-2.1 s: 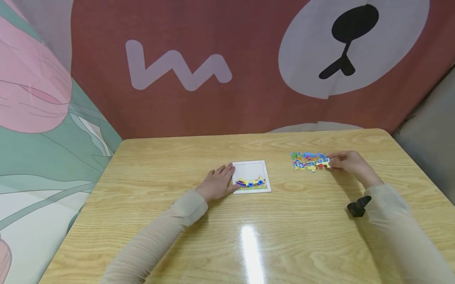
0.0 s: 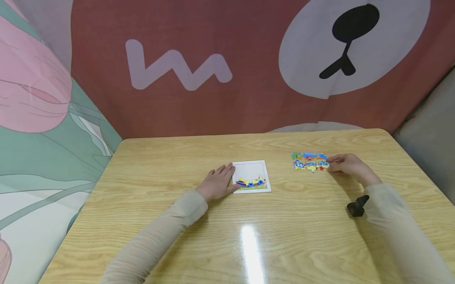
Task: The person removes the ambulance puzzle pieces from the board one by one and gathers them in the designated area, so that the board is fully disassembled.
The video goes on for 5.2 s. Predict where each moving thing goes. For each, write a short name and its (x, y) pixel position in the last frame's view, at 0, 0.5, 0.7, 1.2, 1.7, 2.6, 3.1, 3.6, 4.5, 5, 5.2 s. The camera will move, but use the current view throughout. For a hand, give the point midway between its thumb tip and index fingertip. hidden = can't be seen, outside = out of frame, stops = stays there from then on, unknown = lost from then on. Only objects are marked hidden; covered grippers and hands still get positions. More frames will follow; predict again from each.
right hand: (330, 165) (329, 165) (327, 160) (297, 155) (266, 168) (243, 185) (244, 186) (243, 186) (243, 184) (245, 182) (246, 177)

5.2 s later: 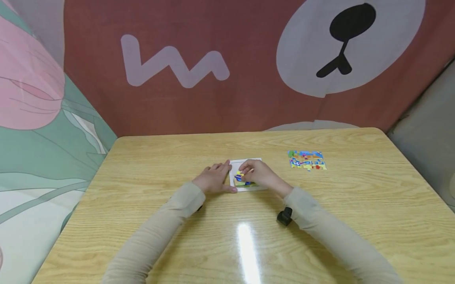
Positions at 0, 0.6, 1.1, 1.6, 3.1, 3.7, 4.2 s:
puzzle piece with dark blue stripes: (240, 178) (256, 170) (280, 162) (297, 160) (299, 171) stops
right hand: (243, 176) (261, 169) (284, 161) (303, 158) (304, 169) stops

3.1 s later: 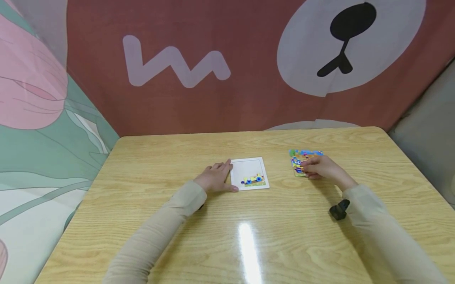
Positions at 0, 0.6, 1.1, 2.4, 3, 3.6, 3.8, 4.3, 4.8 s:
right hand: (304, 168) (305, 166) (305, 165) (294, 169) (271, 171) (251, 180) stops

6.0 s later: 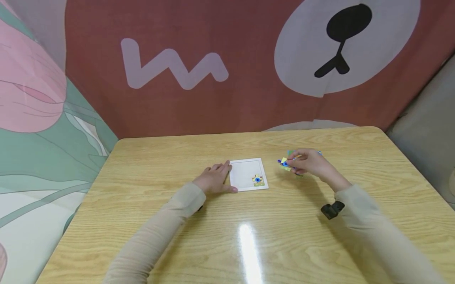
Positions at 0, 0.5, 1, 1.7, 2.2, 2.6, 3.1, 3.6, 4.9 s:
puzzle piece with blue wheel and dark tab: (284, 164) (305, 163) (311, 170) stops
right hand: (290, 162) (310, 162) (318, 168) (317, 170) (314, 172) (314, 172) (294, 169) (269, 177) (259, 184)

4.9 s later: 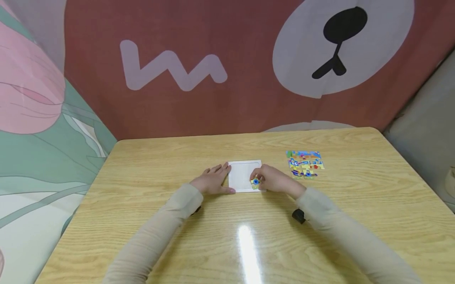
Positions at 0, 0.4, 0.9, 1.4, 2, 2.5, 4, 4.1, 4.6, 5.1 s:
yellow corner puzzle piece with blue wheel: (256, 182) (257, 182) (259, 182) (280, 172) (308, 164) (321, 167) (322, 174) stops
right hand: (257, 185) (258, 181) (262, 179) (282, 169) (311, 159) (325, 161) (327, 170) stops

